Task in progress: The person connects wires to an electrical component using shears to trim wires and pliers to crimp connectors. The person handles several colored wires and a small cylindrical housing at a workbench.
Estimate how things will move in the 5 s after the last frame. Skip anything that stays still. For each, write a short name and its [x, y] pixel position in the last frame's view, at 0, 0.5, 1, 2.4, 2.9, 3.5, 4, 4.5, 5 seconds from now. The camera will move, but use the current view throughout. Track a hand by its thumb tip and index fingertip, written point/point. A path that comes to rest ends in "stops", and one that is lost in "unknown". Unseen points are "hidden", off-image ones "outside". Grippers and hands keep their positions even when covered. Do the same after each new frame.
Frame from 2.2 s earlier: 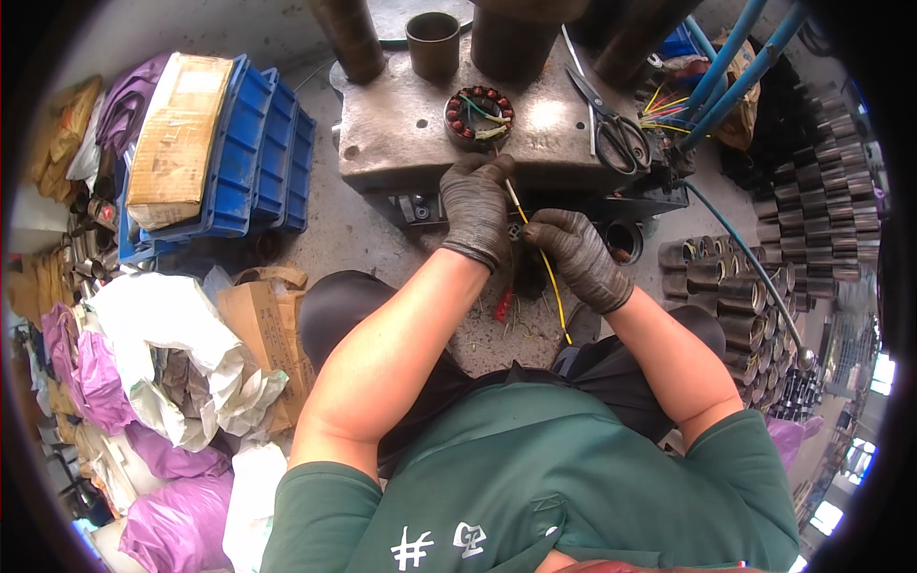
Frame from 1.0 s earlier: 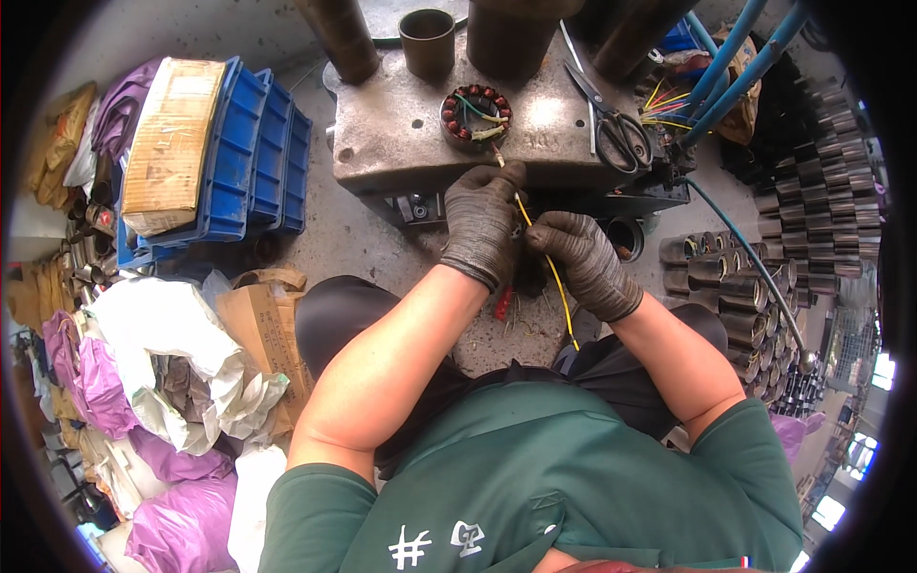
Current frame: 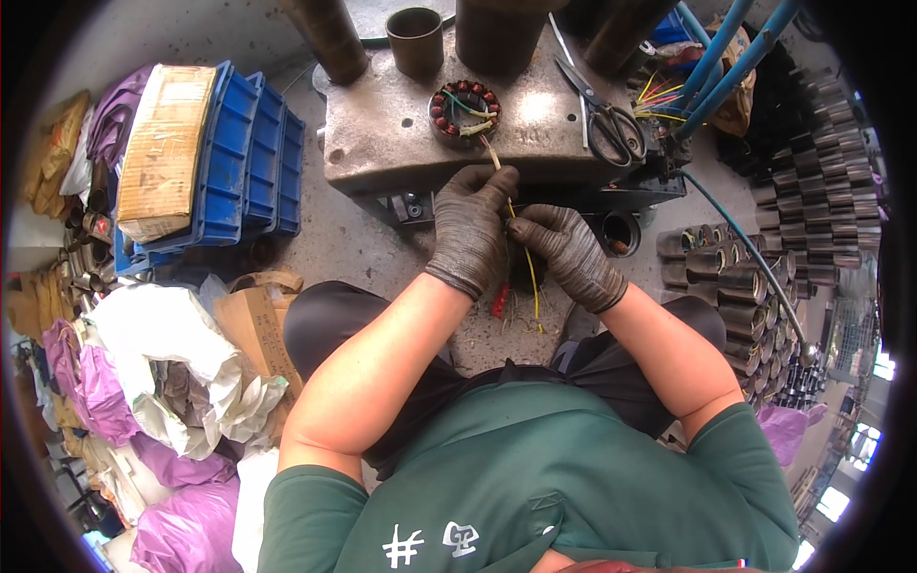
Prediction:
yellow lead wire: [526, 251] [529, 253] [531, 254] [543, 247] [546, 245] [571, 215] [578, 175] [558, 202] [549, 235]
left hand: [513, 171]/[509, 174] [500, 164]/[512, 169] [502, 160]/[492, 168] [502, 151]/[509, 160] [509, 143]/[504, 155] [492, 141]/[495, 145] [483, 140]/[470, 112] [482, 127]/[472, 114] [500, 146]/[522, 163]
right hand: [514, 225]/[511, 238] [516, 228]/[509, 239] [514, 232]/[511, 245] [531, 212]/[527, 225] [531, 218]/[529, 233] [559, 179]/[550, 208] [563, 139]/[554, 166] [541, 157]/[533, 181] [537, 201]/[525, 213]

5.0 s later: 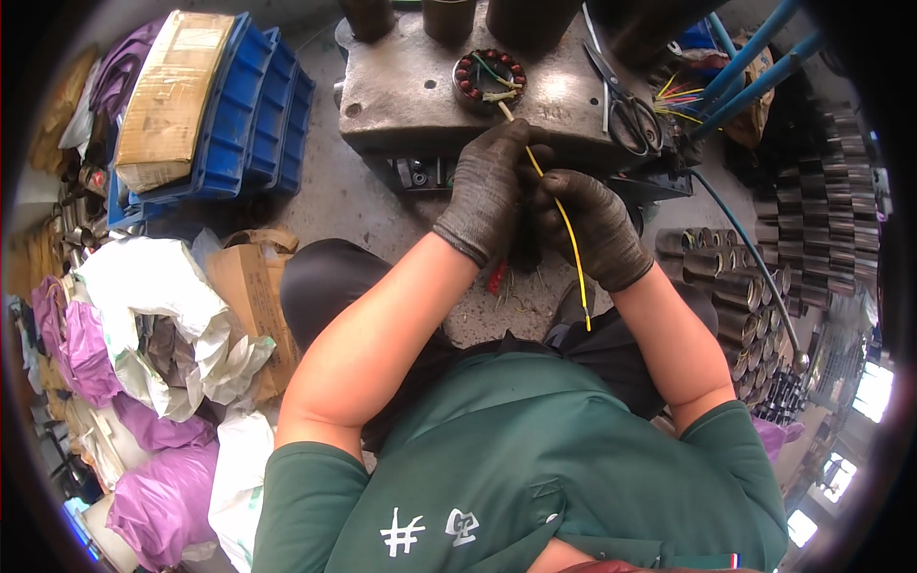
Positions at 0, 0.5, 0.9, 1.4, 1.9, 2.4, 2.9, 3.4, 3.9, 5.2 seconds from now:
ring-shaped stator with copper coils: [489, 80] [489, 80] [489, 80] [489, 80] [489, 80] [492, 70] [490, 67] [506, 64] [489, 61] [480, 70]
yellow lead wire: [562, 211] [578, 201] [574, 190] [569, 205] [561, 196] [610, 156] [620, 122] [609, 38] [592, 36] [596, 169]
left hand: [522, 118]/[541, 137] [533, 106]/[537, 128] [536, 95]/[546, 118] [530, 112]/[546, 127] [518, 105]/[536, 128] [502, 102]/[496, 85] [503, 85]/[486, 73] [522, 79]/[525, 66] [514, 83]/[513, 76] [440, 102]/[433, 79]
right hand: [553, 176]/[539, 186] [569, 167]/[563, 198] [572, 163]/[564, 195] [562, 172]/[554, 202] [558, 168]/[549, 193] [583, 106]/[556, 124] [566, 108]/[542, 99] [538, 61]/[529, 50] [534, 64]/[530, 64] [541, 219]/[528, 198]

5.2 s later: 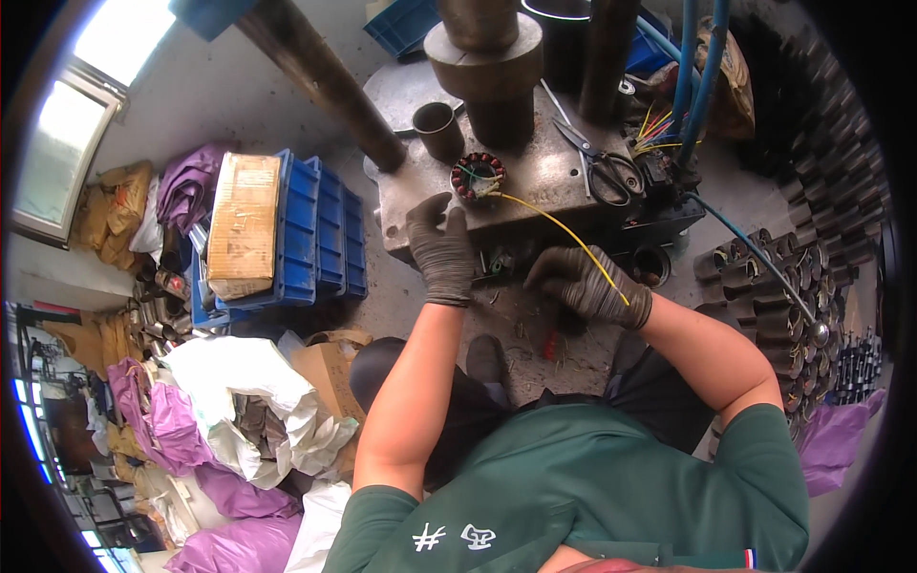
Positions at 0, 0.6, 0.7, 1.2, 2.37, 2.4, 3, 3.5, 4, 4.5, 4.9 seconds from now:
left hand: [455, 211]/[444, 194] [458, 188]/[456, 175] [465, 188]/[462, 173] [490, 170]/[492, 159] [449, 179]/[450, 173] [443, 181]/[444, 176] [462, 199]/[467, 185] [474, 185]/[477, 165] [497, 193]/[492, 176] [474, 196]/[477, 177] [479, 196]/[483, 182]
right hand: [546, 287]/[534, 273] [560, 197]/[556, 187] [545, 191]/[545, 173] [505, 180]/[496, 158] [503, 198]/[488, 159] [502, 199]/[487, 161] [495, 196]/[487, 164] [492, 196]/[483, 158] [505, 177]/[501, 151] [559, 212]/[546, 191] [572, 277]/[561, 263]

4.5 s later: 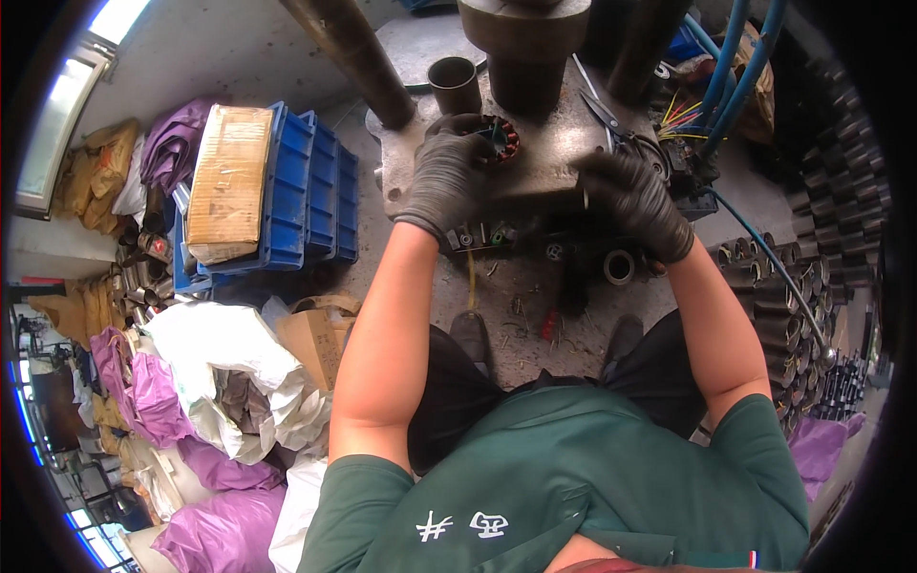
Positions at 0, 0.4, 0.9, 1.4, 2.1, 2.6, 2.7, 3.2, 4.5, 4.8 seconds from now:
left hand: [489, 162]/[495, 142] [495, 162]/[501, 148] [509, 159]/[511, 138] [520, 167]/[523, 148] [527, 165]/[525, 153] [531, 167]/[529, 155] [532, 167]/[531, 156] [532, 162]/[531, 148] [517, 165]/[517, 154] [515, 167]/[515, 151]
right hand: [586, 191]/[574, 166] [588, 260]/[577, 244] [551, 174]/[539, 154] [546, 174]/[545, 175] [545, 169]/[546, 182] [554, 176]/[561, 186] [555, 177]/[561, 188] [568, 191]/[562, 168] [557, 205]/[557, 179] [539, 181]/[539, 169]

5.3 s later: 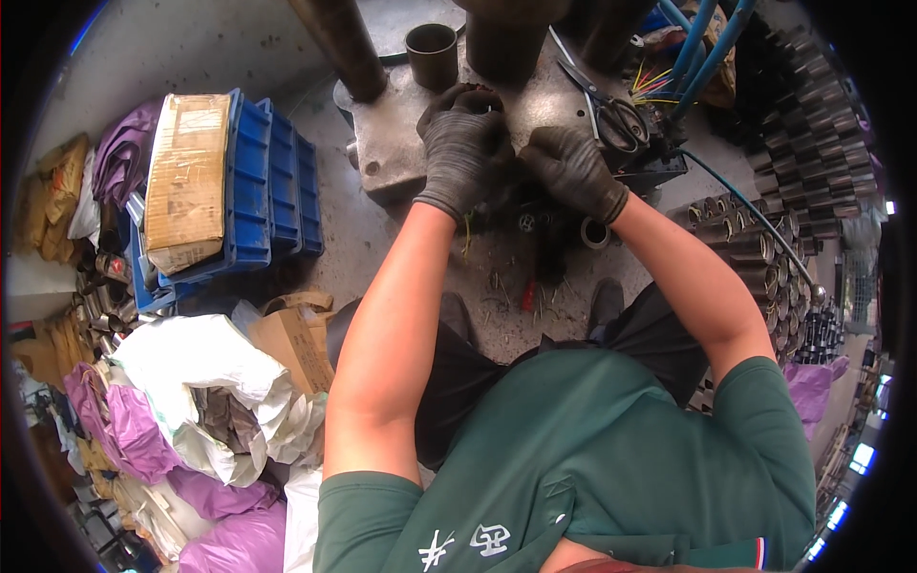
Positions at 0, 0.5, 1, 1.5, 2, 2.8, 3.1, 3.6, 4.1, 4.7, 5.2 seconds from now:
ring-shaped stator with copper coils: [480, 105] [471, 100] [464, 105] [459, 110] stops
large metal shears: [602, 105] [602, 105] [600, 101] [607, 86] [556, 218] [539, 199] [544, 205] [598, 114] [585, 106] stops
left hand: [500, 138]/[500, 123] [485, 131]/[489, 116] [495, 141]/[499, 122] [444, 161]/[440, 161] [456, 176]/[460, 172] [456, 177]/[461, 172] [460, 181]/[465, 180] [535, 272]/[539, 263] [493, 255]/[494, 253] [489, 256]/[488, 257] [492, 253]/[493, 251]
right hand: [526, 157]/[524, 152] [581, 239]/[573, 221] [618, 119]/[622, 94] [615, 120]/[614, 86] [546, 241]/[529, 207] [527, 220]/[506, 198] [535, 228]/[517, 197] [608, 128]/[610, 107] [639, 102]/[638, 98] [648, 93]/[641, 99] [646, 89]/[649, 99]

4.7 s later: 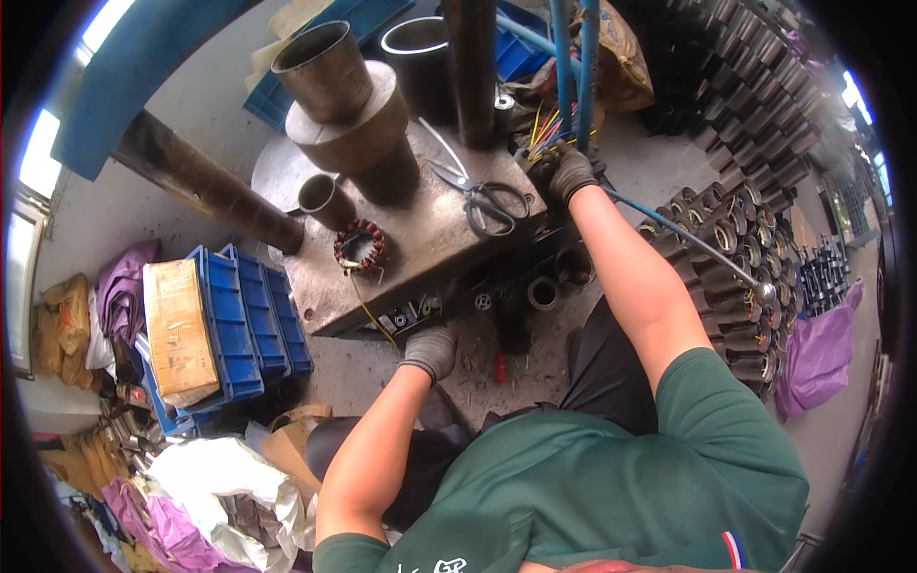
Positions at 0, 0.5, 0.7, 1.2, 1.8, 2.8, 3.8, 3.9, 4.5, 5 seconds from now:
long red wire: hidden hidden hidden hidden hidden hidden hidden hidden [639, 151] [578, 252]
left hand: [445, 348]/[445, 348] [447, 344]/[450, 341] [447, 346]/[450, 343] [459, 344]/[457, 340] [480, 335]/[480, 325] [483, 340]/[486, 331] [489, 337]/[491, 328] [488, 337]/[489, 328] [486, 339]/[488, 325] [506, 327]/[508, 327]
right hand: [556, 135]/[551, 145] [551, 134]/[557, 144] [549, 139]/[558, 146] [606, 109]/[603, 111] [626, 97]/[615, 100] [519, 115]/[529, 110] [543, 76]/[554, 78] [538, 82]/[552, 79] [595, 152]/[592, 146] [555, 281]/[544, 272]

